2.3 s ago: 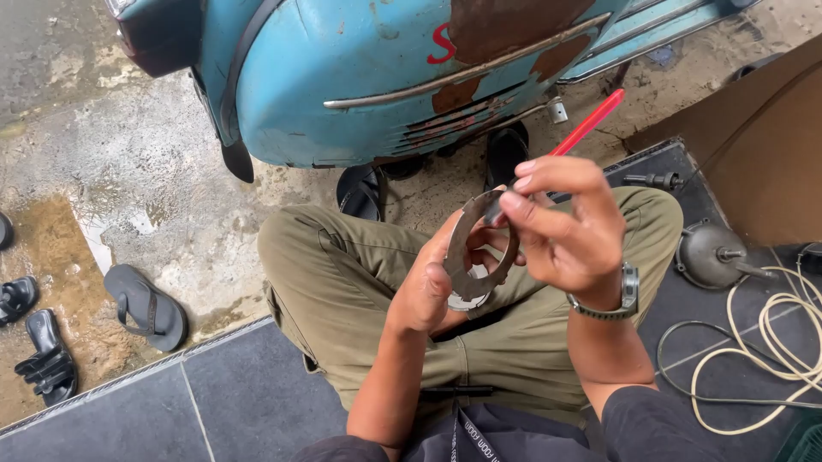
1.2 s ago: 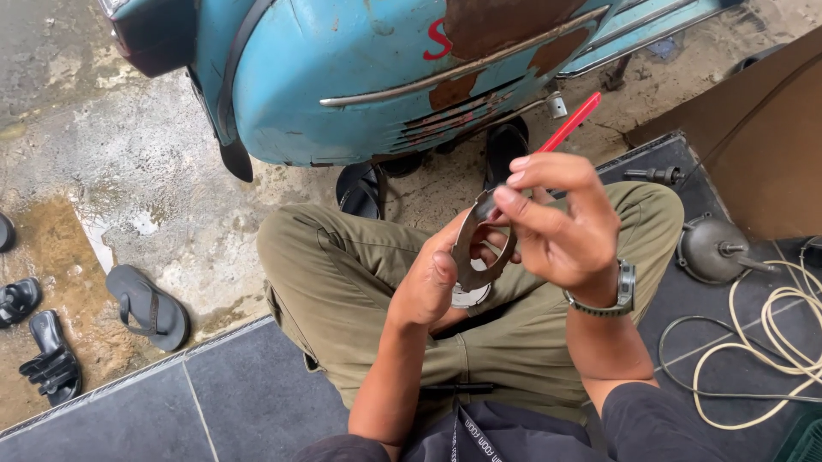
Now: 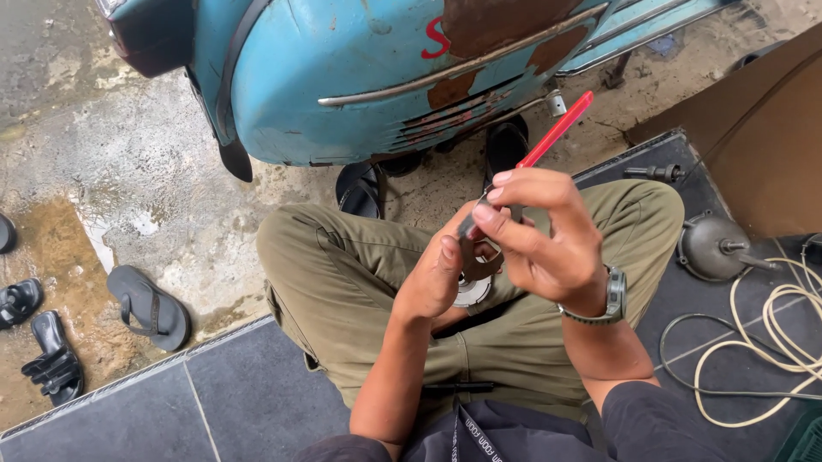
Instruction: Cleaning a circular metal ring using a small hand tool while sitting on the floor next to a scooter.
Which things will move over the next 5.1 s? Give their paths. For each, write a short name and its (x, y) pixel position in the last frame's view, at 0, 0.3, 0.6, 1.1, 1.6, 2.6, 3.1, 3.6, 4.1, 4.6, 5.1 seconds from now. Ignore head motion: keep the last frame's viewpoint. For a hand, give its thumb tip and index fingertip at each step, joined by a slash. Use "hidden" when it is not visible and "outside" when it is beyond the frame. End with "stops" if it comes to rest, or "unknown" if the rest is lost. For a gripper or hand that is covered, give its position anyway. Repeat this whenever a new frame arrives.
red toothbrush: (530, 160) (523, 164) (519, 165) (529, 147) (520, 162) (523, 155) (527, 157) (528, 152) (520, 163) (530, 160) (519, 178)
left hand: (448, 241)/(512, 209) (447, 240)/(514, 199) (444, 242)/(509, 195) (440, 248)/(484, 178) (444, 238)/(496, 168) (443, 252)/(494, 189) (451, 261)/(496, 199) (438, 250)/(497, 200) (444, 239)/(497, 204) (443, 236)/(504, 203) (439, 226)/(492, 209)
right hand: (491, 212)/(469, 213) (493, 209)/(464, 215) (488, 210)/(459, 216) (499, 189)/(482, 187) (485, 210)/(462, 210) (484, 217)/(469, 200) (487, 216)/(476, 196) (485, 204)/(480, 188) (484, 208)/(468, 203) (498, 189)/(483, 182) (482, 203)/(464, 196)

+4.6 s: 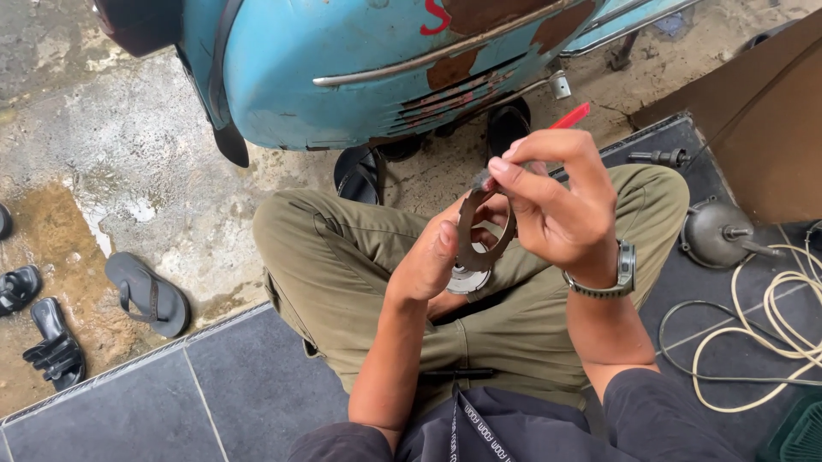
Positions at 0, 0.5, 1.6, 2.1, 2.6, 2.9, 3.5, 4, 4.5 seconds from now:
flat metal clutch ring: (487, 223) (479, 222) (483, 227) (461, 210) (468, 214) (474, 215) (451, 202) (454, 176) (475, 176)
red toothbrush: (537, 142) (525, 161) (539, 150) (576, 119) (533, 135) (534, 135) (577, 128) (548, 140) (557, 134)
left hand: (445, 222)/(508, 188) (442, 213)/(495, 194) (449, 221)/(505, 198) (403, 201)/(486, 164) (432, 207)/(491, 181) (437, 214)/(489, 182) (397, 208)/(442, 145) (401, 194)/(432, 176) (439, 207)/(499, 158)
right hand: (503, 173)/(487, 165) (486, 187)/(467, 180) (488, 189)/(478, 180) (530, 135)/(527, 127) (466, 180)/(471, 171) (473, 180)/(473, 172) (534, 135)/(535, 122) (506, 147)/(508, 137) (517, 137)/(518, 122)

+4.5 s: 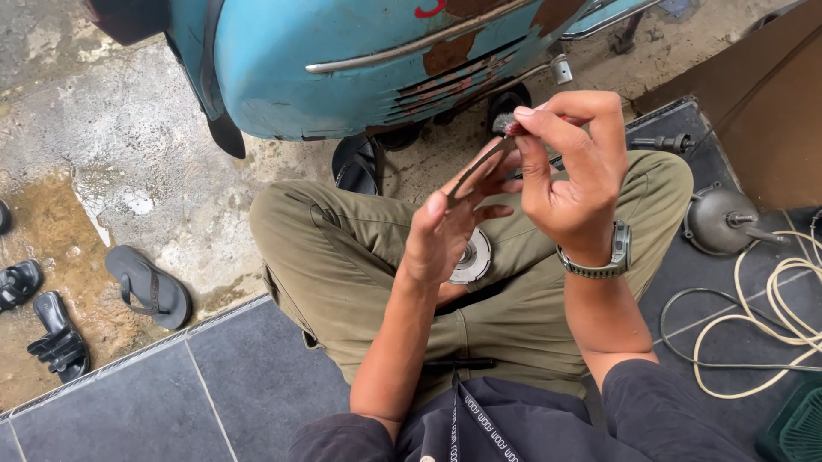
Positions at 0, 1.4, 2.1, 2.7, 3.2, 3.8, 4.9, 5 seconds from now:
flat metal clutch ring: (475, 168) (481, 196) (487, 201) (486, 206) (483, 201) stops
red toothbrush: (559, 124) (516, 128) (529, 122) (529, 122) (536, 116) (534, 117) (526, 128) (536, 114)
left hand: (439, 200)/(500, 150) (451, 207)/(498, 176) (459, 216)/(502, 169) (457, 222)/(502, 177) (453, 216)/(504, 178) (451, 216)/(503, 174) (459, 220)/(500, 174) (459, 220)/(499, 168)
right hand: (518, 128)/(519, 113) (482, 160)/(475, 152) (492, 148)/(486, 143) (489, 155)/(486, 152) (494, 143)/(489, 137) (500, 141)/(493, 133) (487, 155)/(484, 149) (506, 137)/(496, 125)

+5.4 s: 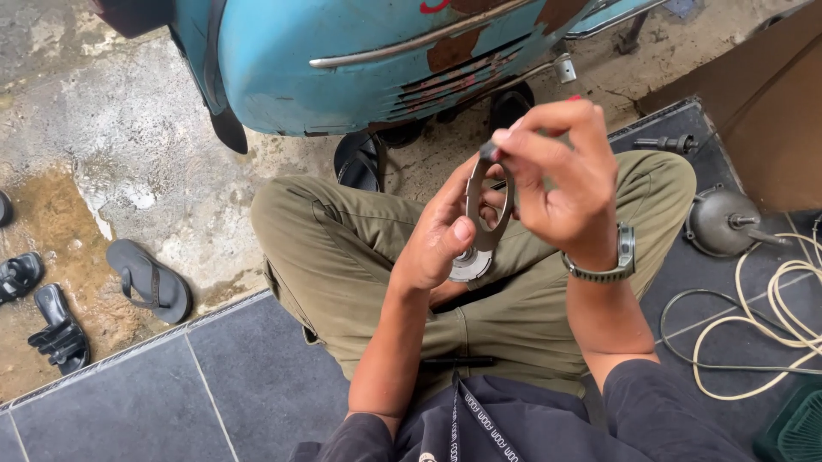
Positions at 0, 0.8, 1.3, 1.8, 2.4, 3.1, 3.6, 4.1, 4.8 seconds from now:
flat metal clutch ring: (489, 199) (490, 199) (491, 199) (492, 201) (492, 199) (499, 202) (468, 188) (477, 185) (487, 188)
red toothbrush: (536, 124) (544, 123) (539, 135) (537, 139) (540, 137) (555, 127) (569, 132) (547, 119) (537, 128)
left hand: (470, 225)/(495, 156) (466, 229)/(498, 168) (474, 235)/(496, 155) (474, 236)/(495, 156) (473, 238)/(493, 161) (478, 252)/(499, 166) (428, 226)/(482, 146) (455, 231)/(471, 147) (474, 239)/(478, 149)
right hand: (502, 143)/(496, 136) (512, 137)/(506, 127) (505, 144)/(500, 136) (501, 152)/(500, 140) (503, 152)/(500, 141) (520, 134)/(519, 117) (539, 129)/(545, 108) (511, 131)/(509, 119) (499, 146)/(497, 131)

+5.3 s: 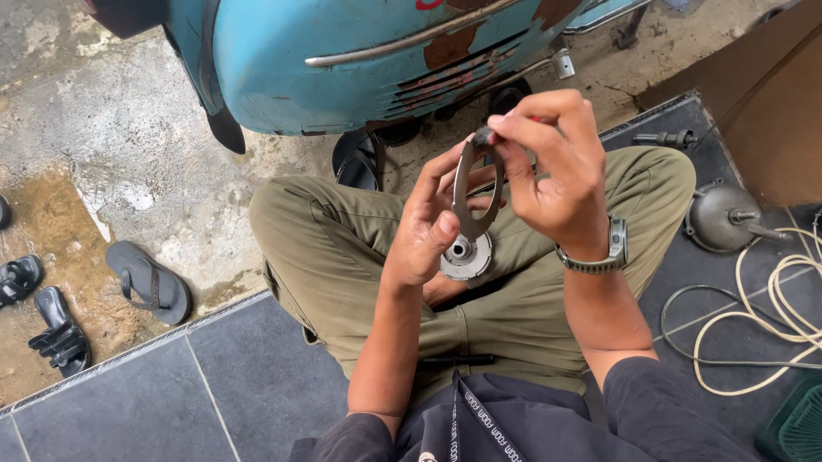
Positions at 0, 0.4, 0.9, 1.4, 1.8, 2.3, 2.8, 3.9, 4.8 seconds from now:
left hand: (455, 222)/(468, 147) (463, 220)/(471, 145) (469, 229)/(473, 150) (462, 234)/(474, 149) (465, 235)/(477, 149) (470, 232)/(480, 146) (469, 224)/(478, 143) (475, 229)/(485, 143) (473, 231)/(485, 144)
right hand: (496, 137)/(493, 124) (490, 148)/(487, 133) (500, 140)/(499, 127) (504, 135)/(496, 116) (494, 152)/(490, 132) (503, 141)/(495, 122) (501, 141)/(497, 123) (503, 146)/(503, 127) (503, 154)/(500, 135)

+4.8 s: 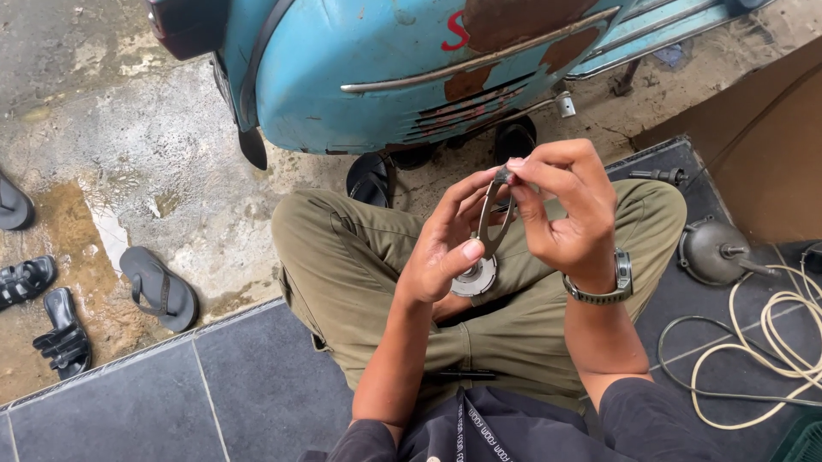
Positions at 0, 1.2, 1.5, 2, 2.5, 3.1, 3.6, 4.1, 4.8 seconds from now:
left hand: (479, 250)/(493, 172) (475, 255)/(494, 178) (473, 257)/(494, 177) (469, 256)/(494, 177) (468, 254)/(495, 175) (463, 254)/(492, 176) (465, 256)/(493, 180) (451, 246)/(487, 176) (446, 246)/(488, 177)

